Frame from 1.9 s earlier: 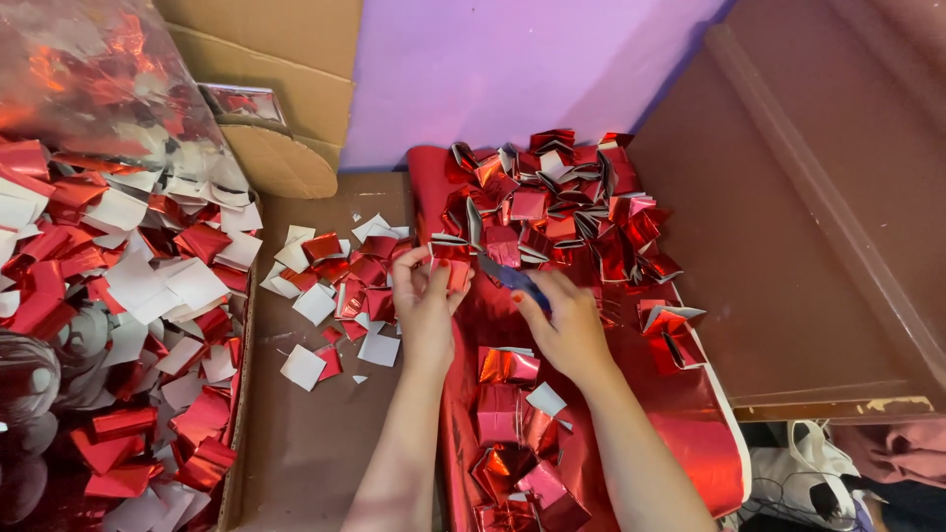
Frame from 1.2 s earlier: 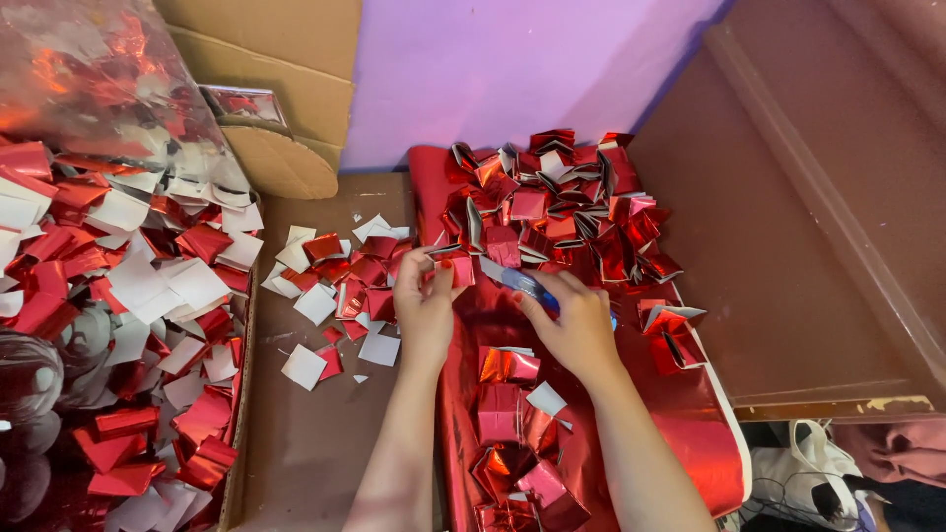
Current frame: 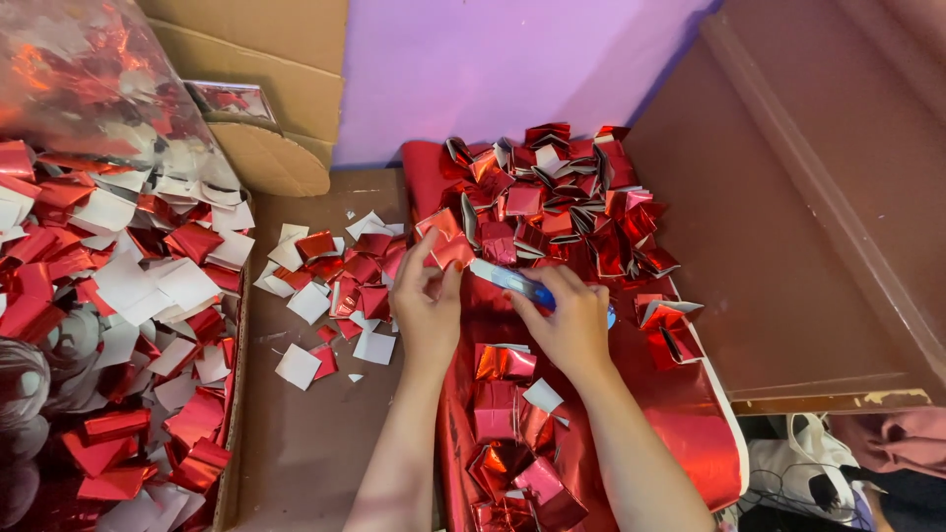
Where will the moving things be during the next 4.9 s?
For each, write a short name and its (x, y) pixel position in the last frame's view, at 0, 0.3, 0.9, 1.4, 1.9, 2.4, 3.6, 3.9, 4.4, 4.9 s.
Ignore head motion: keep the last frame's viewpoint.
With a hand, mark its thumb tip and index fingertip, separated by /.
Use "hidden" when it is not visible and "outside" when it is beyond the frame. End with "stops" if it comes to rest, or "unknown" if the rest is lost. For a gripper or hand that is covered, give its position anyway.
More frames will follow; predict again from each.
blue utility knife: (534, 291) (537, 292) (540, 293) (552, 289) (566, 277) (561, 285) (528, 286) (534, 293) stops
folded red foil paper piece: (448, 247) (448, 249) (461, 251) (479, 266) (508, 296) (501, 266) (447, 261) stops
left hand: (455, 264)/(432, 232) (452, 265)/(425, 227) (468, 267)/(443, 226) (482, 289)/(469, 249) (508, 310)/(519, 272) (507, 283)/(489, 250) (445, 256)/(449, 264) (439, 258)/(438, 271) (436, 256)/(441, 261) (442, 254)/(447, 263)

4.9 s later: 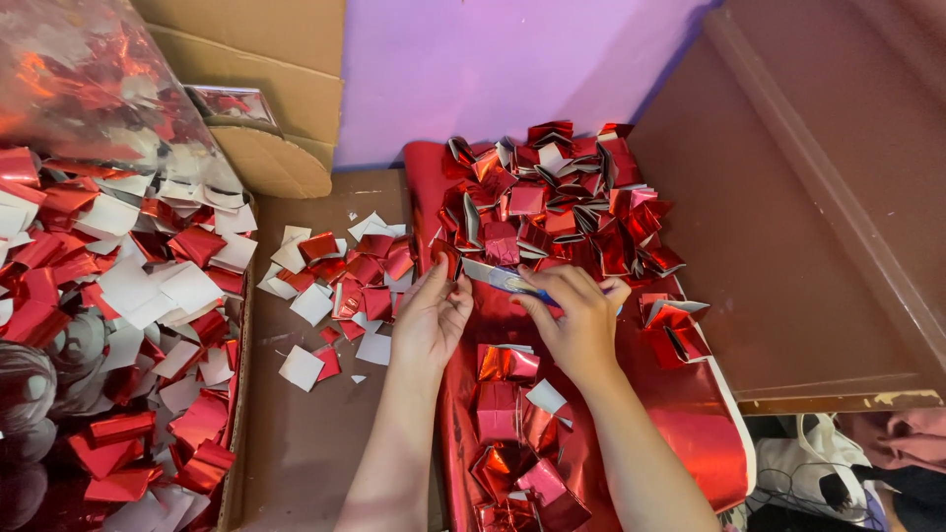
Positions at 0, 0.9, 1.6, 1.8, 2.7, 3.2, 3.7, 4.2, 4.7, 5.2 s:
blue utility knife: (538, 291) (537, 292) (546, 293) (547, 292) (555, 281) (554, 280) (554, 280) (552, 282) (555, 281) (567, 280)
folded red foil paper piece: (445, 259) (445, 259) (449, 260) (459, 267) (445, 261) (449, 261) (450, 261) (448, 261) (451, 261) (478, 276)
left hand: (442, 255)/(446, 264) (443, 256)/(446, 265) (454, 261)/(430, 246) (462, 263)/(434, 256) (443, 258)/(427, 244) (449, 258)/(439, 247) (450, 260)/(439, 247) (448, 260)/(437, 248) (451, 260)/(440, 248) (482, 273)/(461, 256)
right hand: (512, 293)/(518, 279) (511, 294)/(518, 282) (516, 293)/(520, 280) (518, 289)/(522, 276) (531, 284)/(533, 265) (524, 284)/(527, 263) (521, 285)/(525, 264) (519, 286)/(523, 266) (521, 284)/(525, 265) (530, 281)/(533, 263)

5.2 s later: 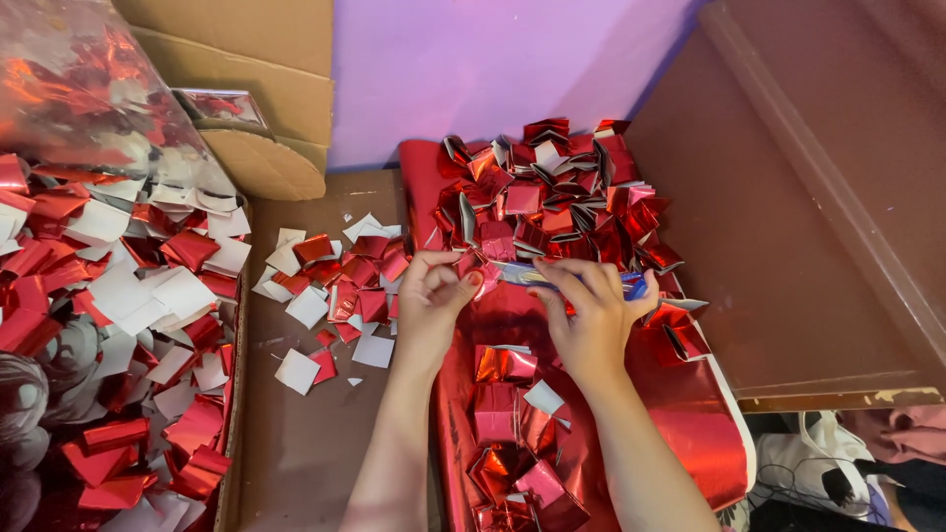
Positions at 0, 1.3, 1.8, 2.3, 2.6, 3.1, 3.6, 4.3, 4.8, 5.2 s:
blue utility knife: (565, 279) (548, 281) (547, 282) stops
folded red foil paper piece: (476, 275) (450, 258) stops
left hand: (480, 272)/(458, 255) (447, 259)/(447, 247) (450, 257)/(451, 250) (449, 257)/(451, 251) (449, 259)/(451, 250) (450, 258)/(452, 252) (451, 258)/(447, 251) (446, 254)/(445, 247) stops
right hand: (527, 280)/(530, 262) (518, 291)/(519, 267) (518, 290)/(518, 267) (513, 294)/(511, 270) stops

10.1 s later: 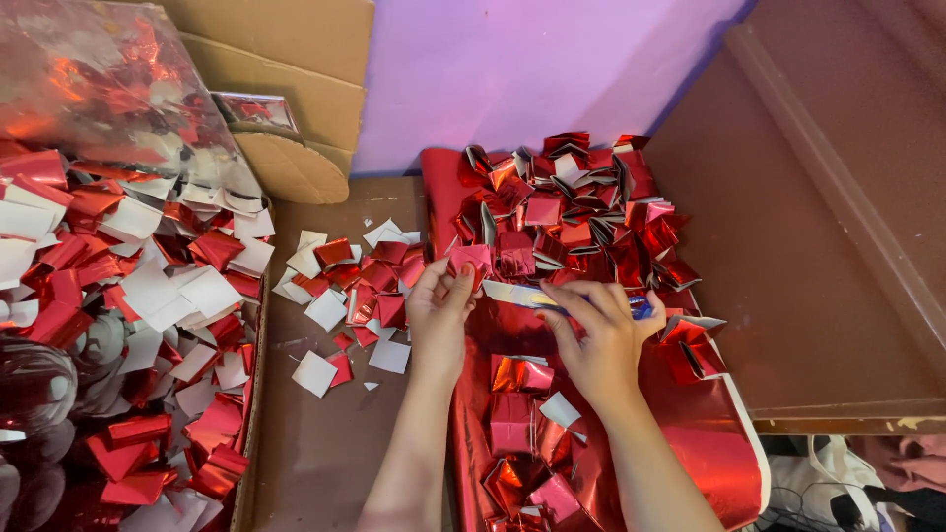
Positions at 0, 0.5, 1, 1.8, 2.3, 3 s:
blue utility knife: (566, 300) (575, 297) (578, 297) (584, 291) (584, 292) (597, 301)
folded red foil paper piece: (471, 263) (483, 272) (484, 284) (509, 296) (507, 297) (542, 307)
left hand: (468, 267)/(464, 260) (486, 277)/(468, 259) (487, 283)/(453, 244) (516, 300)/(494, 267) (519, 302)/(495, 269) (534, 319)/(519, 285)
right hand: (535, 306)/(537, 284) (541, 300)/(543, 277) (545, 297)/(545, 277) (551, 295)/(554, 271) (553, 296)/(558, 272) (562, 299)/(562, 294)

